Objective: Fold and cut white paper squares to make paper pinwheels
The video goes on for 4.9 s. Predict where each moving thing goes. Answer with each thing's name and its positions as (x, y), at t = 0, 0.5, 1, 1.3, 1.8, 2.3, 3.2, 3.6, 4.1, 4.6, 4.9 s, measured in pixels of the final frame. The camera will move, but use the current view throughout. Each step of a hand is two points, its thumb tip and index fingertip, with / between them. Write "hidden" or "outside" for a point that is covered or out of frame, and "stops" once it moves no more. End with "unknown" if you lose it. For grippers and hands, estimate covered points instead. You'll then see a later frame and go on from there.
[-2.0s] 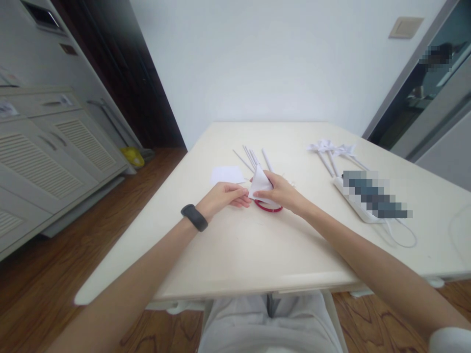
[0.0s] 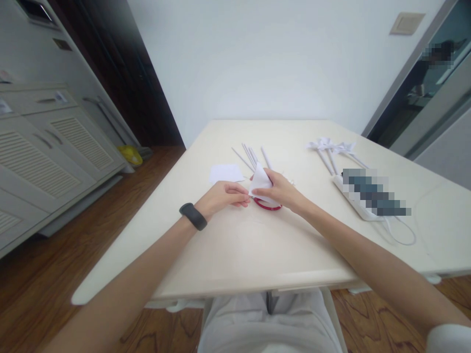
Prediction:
left hand: (251, 197)/(251, 197) (252, 197)/(250, 197) (252, 195)/(251, 198) (251, 197)/(250, 198) (247, 191)/(244, 195) (246, 192)/(244, 195) (244, 186)/(242, 191) stops
right hand: (256, 191)/(253, 180) (256, 191)/(253, 179) (256, 191)/(253, 179) (255, 192)/(252, 179) (262, 177)/(262, 180) (265, 182)/(266, 185) stops

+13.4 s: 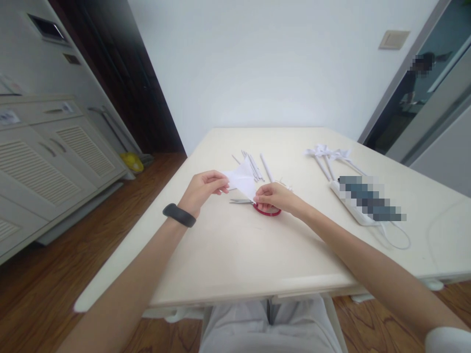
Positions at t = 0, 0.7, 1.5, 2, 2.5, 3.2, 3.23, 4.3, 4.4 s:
folded white paper triangle: (244, 180) (248, 183) (253, 190) (251, 184) stops
left hand: (231, 181)/(230, 184) (235, 183)/(234, 185) (244, 193)/(245, 199) (243, 195)/(243, 199) (245, 196)/(245, 205) (244, 197)/(244, 205) (244, 197)/(244, 205) (240, 196)/(237, 199) (240, 195)/(237, 198)
right hand: (255, 200)/(259, 204) (258, 192)/(259, 191) (264, 179)/(256, 183) (255, 190)/(255, 185) (256, 191)/(253, 193) (256, 192)/(252, 193) (256, 192)/(253, 193) (260, 183)/(261, 188) (260, 183)/(262, 188)

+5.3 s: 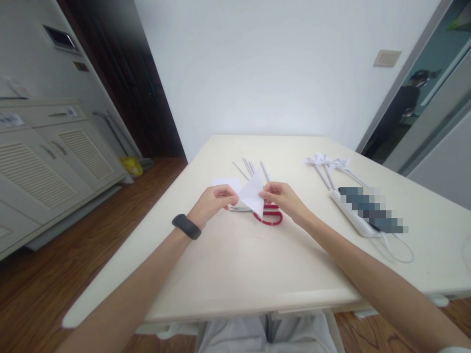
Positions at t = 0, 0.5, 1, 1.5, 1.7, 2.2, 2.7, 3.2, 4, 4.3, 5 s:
folded white paper triangle: (253, 194) (255, 201) (258, 207) (255, 200) (254, 197) (258, 194) (257, 201) (255, 200) (253, 200) (253, 198) (249, 204)
left hand: (239, 198)/(238, 202) (242, 202)/(240, 206) (244, 207)/(242, 211) (242, 201)/(240, 206) (240, 198)/(239, 203) (245, 197)/(241, 201) (243, 204)/(237, 210) (241, 205)/(234, 211) (238, 207)/(232, 210) (239, 202)/(231, 210) (247, 205)/(249, 205)
right hand: (261, 193)/(264, 198) (264, 190)/(267, 194) (265, 189)/(271, 194) (265, 189)/(264, 197) (262, 194)/(265, 200) (264, 198)/(273, 204) (264, 207)/(271, 212) (261, 206)/(269, 214) (261, 211)/(263, 217) (260, 208)/(264, 217) (260, 218)/(265, 225)

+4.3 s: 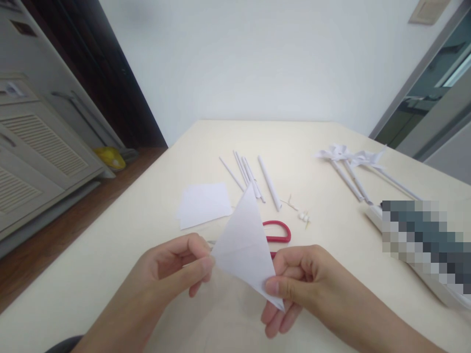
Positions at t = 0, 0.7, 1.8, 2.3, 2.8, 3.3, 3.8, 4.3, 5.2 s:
folded white paper triangle: (247, 248) (237, 262) outside (227, 270) (251, 305) (256, 313) (253, 313) (254, 312) (237, 286)
left hand: (216, 259)/(198, 283) (232, 273)/(237, 269) (240, 312)/(245, 331) (234, 304)/(245, 313) (245, 317)/outside (251, 322)/outside (242, 299)/(245, 314) (218, 260)/(240, 313) (251, 329)/(259, 341)
right hand: (262, 283)/(272, 304) (263, 305)/(274, 325) (269, 305)/(291, 327) (274, 263)/(278, 286) (267, 293)/(277, 314) (269, 279)/(285, 304) (268, 274)/(289, 303) (270, 273)/(291, 304) (280, 259)/(264, 245)

